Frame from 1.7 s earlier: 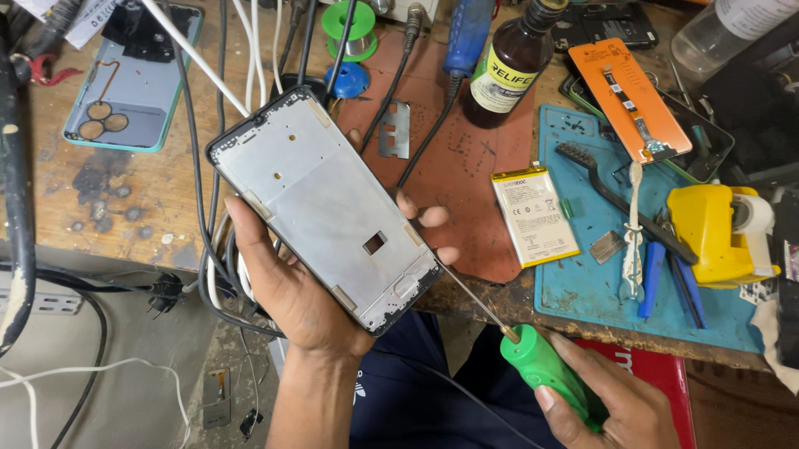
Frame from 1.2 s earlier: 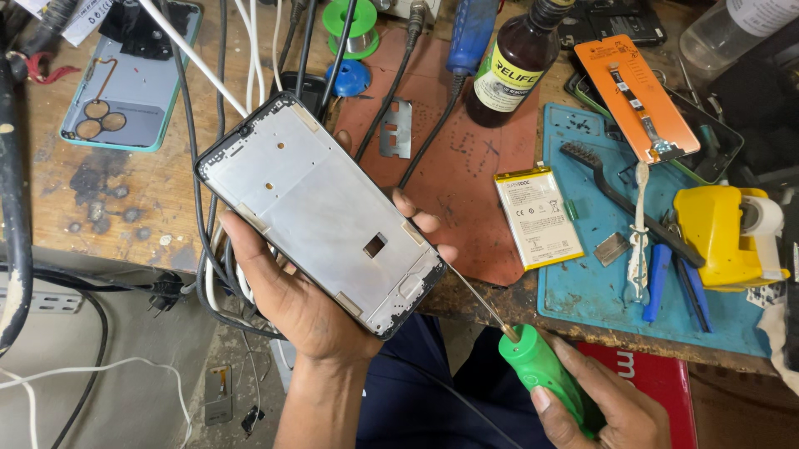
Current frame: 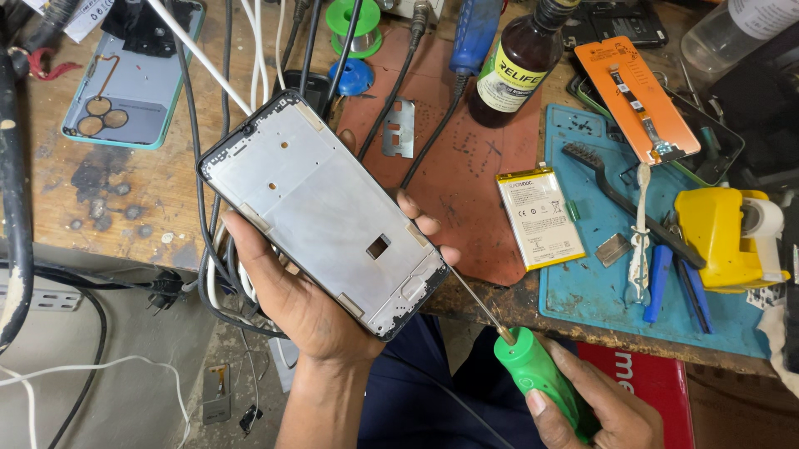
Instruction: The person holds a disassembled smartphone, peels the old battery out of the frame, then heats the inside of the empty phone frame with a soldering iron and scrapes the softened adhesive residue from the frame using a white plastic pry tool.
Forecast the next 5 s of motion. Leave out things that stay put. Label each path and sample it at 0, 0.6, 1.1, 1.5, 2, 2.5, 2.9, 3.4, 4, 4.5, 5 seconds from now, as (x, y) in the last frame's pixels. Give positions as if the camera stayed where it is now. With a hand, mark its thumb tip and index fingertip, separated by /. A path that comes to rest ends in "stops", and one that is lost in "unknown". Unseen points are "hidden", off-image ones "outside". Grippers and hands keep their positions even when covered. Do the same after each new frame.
silver phone frame with black rim: (325, 215) (324, 215) (325, 214) (318, 213) (315, 214) (316, 215) (315, 213) (320, 213) (319, 214) (326, 216) (342, 213)
green-handled electric tool with metal tip: (532, 368) (531, 368) (526, 362) (543, 387) (539, 377) (539, 378) (539, 378) (535, 374) (534, 374) (532, 372) (560, 364)
left hand: (222, 232)/(362, 157) (220, 229)/(358, 150) (223, 228)/(365, 157) (213, 233)/(343, 143) (207, 240)/(344, 149) (208, 243)/(344, 149) (210, 242)/(345, 149) (215, 236)/(347, 146) (216, 235)/(349, 147) (220, 228)/(350, 142) (237, 202)/(383, 160)
right hand: (536, 391)/(550, 339) (536, 390)/(548, 337) (529, 387)/(543, 335) (548, 407)/(549, 353) (550, 400)/(558, 351) (548, 401)/(556, 351) (547, 401)/(557, 354) (540, 396)/(554, 347) (540, 396)/(550, 346) (544, 396)/(553, 343) (569, 387)/(577, 331)

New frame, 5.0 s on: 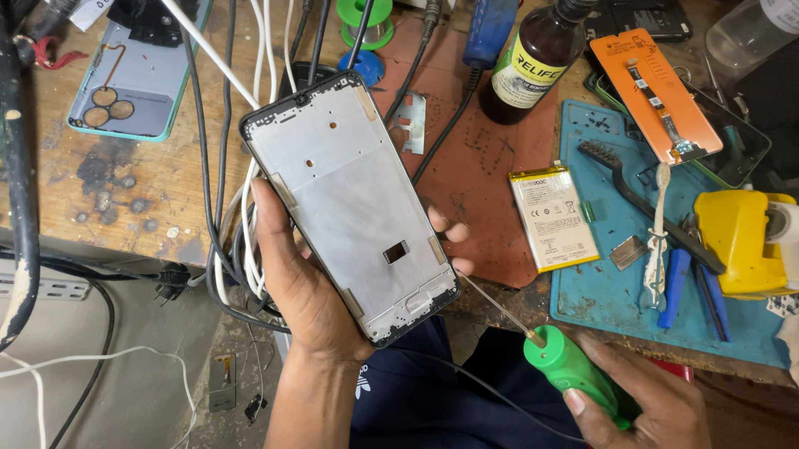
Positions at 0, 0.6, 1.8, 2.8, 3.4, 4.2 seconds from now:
silver phone frame with black rim: (350, 210) (345, 209) (351, 219) (354, 228) (352, 224) (338, 217)
green-handled electric tool with metal tip: (567, 365) (556, 360) (552, 357) stops
left hand: (244, 197)/(393, 156) (234, 208)/(390, 156) (247, 235)/(395, 154) (249, 244)/(395, 175) (246, 240)/(393, 170) (229, 235)/(384, 164)
right hand: (575, 389)/(586, 332) (561, 387)/(575, 329) (557, 381)/(571, 323) stops

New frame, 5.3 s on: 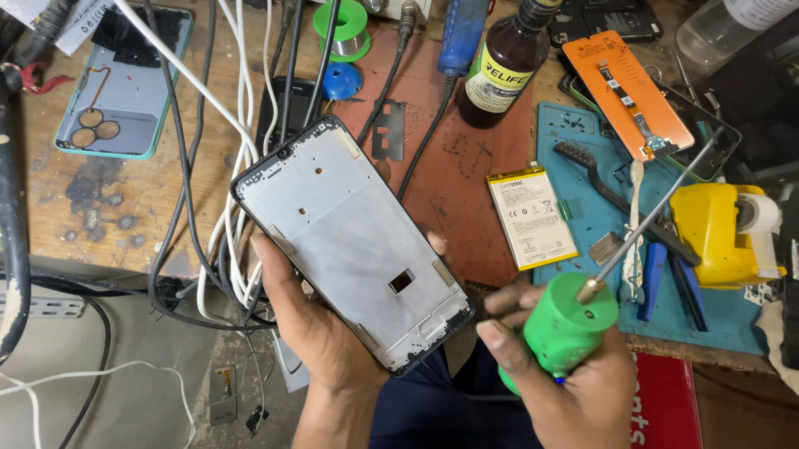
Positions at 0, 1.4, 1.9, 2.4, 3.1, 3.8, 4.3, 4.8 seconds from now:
silver phone frame with black rim: (352, 244) (339, 248) (321, 225) (313, 227) (322, 218) (354, 221) (376, 245) (380, 252)
green-handled electric tool with metal tip: (569, 324) (578, 365) (552, 368) (548, 373) (537, 366) (536, 366) (540, 384) (537, 383)
left hand: (254, 245)/(357, 190) (228, 244)/(357, 158) (220, 253)/(332, 160) (217, 277)/(321, 165) (223, 236)/(339, 149) (259, 215)/(381, 158) (283, 223)/(402, 196) (295, 227)/(378, 185)
right hand: (497, 338)/(526, 311) (567, 376)/(578, 326) (553, 391)/(569, 333) (553, 400)/(564, 335) (542, 396)/(557, 334) (536, 393)/(548, 323) (545, 411)/(557, 348) (539, 411)/(549, 352)

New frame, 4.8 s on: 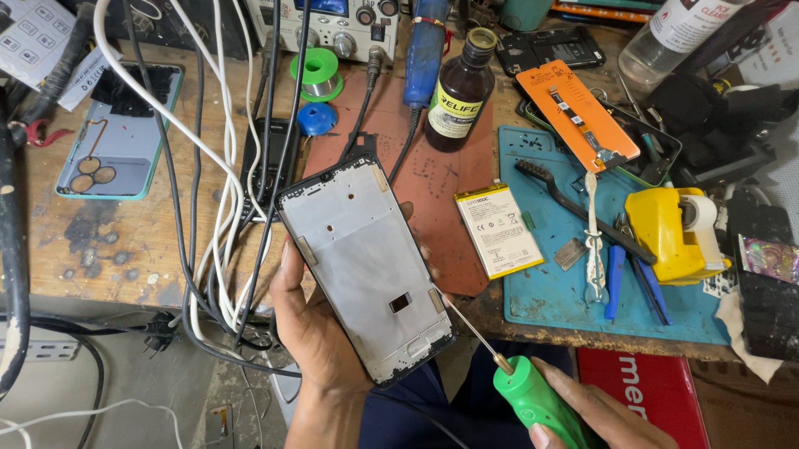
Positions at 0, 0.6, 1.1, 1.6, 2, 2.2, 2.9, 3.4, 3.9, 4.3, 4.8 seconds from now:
silver phone frame with black rim: (365, 272) (365, 273) (355, 271) (332, 264) (356, 258) (354, 257) (342, 267) (345, 267) stops
green-handled electric tool with metal tip: (531, 394) (530, 386) (532, 396) (566, 386) (529, 378) (529, 379) (514, 377) stops
left hand: (282, 252)/(359, 209) (283, 253)/(389, 214) (272, 256)/(372, 206) (246, 249)/(346, 201) (275, 230)/(392, 208) (272, 234)/(390, 207) (255, 267)/(354, 201) (256, 271)/(353, 202) (257, 272)/(351, 203) (257, 272)/(352, 204) (260, 272)/(358, 202)
right hand: (535, 422)/(540, 362) (539, 411)/(548, 358) (541, 422)/(550, 365) (574, 411)/(585, 351) (541, 404)/(541, 344) (536, 410)/(536, 345) (519, 399)/(524, 342) stops

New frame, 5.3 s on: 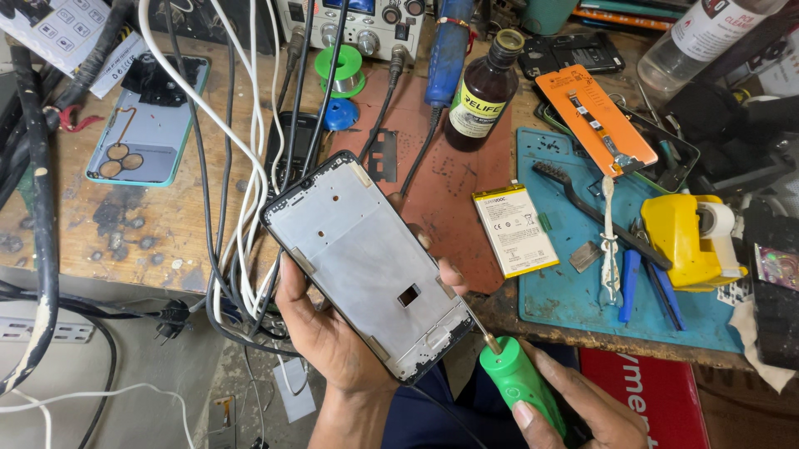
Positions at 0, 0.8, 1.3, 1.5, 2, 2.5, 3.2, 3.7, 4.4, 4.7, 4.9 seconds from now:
silver phone frame with black rim: (367, 266) (364, 272) (390, 298) (390, 302) (395, 336) (344, 357) (344, 352) (354, 352) (359, 364) stops
green-handled electric tool with metal tip: (517, 375) (531, 384) (534, 369) (531, 366) (557, 358) (588, 374) (583, 369) (581, 367) (562, 358) stops
left hand: (279, 265)/(378, 200) (282, 262)/(391, 209) (311, 282)/(412, 239) (312, 282)/(413, 240) (311, 284)/(426, 260) (293, 269)/(445, 249) (295, 269)/(456, 269) (314, 271)/(462, 277) (332, 277)/(446, 260) stops
right hand: (526, 398)/(536, 347) (535, 405)/(540, 347) (552, 398)/(563, 340) (550, 397)/(562, 339) (580, 394)/(590, 333) (595, 421)/(583, 324) (604, 408)/(601, 327) (600, 417)/(584, 328) (566, 397)/(568, 317) (570, 388)/(574, 321) (569, 390)/(574, 323)

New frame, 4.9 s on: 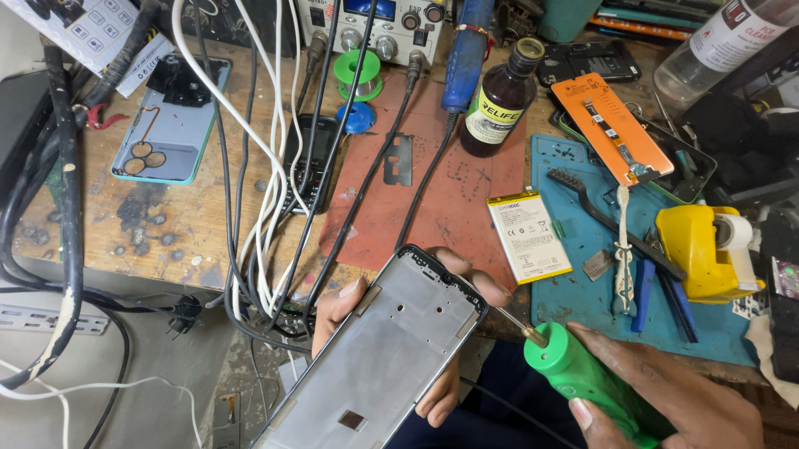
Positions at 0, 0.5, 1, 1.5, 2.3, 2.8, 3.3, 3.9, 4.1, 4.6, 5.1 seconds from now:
silver phone frame with black rim: (373, 364) (372, 362) (383, 363) (401, 382) (429, 294) (352, 223) (347, 219) (346, 219) (345, 218) (351, 219) (353, 220)
green-handled electric tool with metal tip: (571, 363) (571, 366) (570, 362) (603, 340) (594, 283) (552, 354) (551, 375) (544, 374) (545, 375) (541, 371) (548, 377)
left hand: (347, 277)/(463, 261) (350, 276)/(463, 262) (358, 278)/(473, 266) (438, 296)/(510, 326) (332, 288)/(439, 242) (284, 265)/(370, 186) (281, 256)/(350, 179) (281, 261)/(345, 193) (281, 261)/(337, 201) (287, 260)/(351, 190) (290, 261)/(380, 189)
right hand: (578, 399)/(584, 332) (580, 405)/(585, 332) (585, 403)/(590, 337) (580, 382)/(590, 304) (541, 299)/(574, 270) (553, 378)/(555, 321) (556, 404)/(576, 353) (551, 402)/(568, 357) (552, 404)/(570, 358) (547, 401)/(568, 353) (554, 408)/(573, 357)

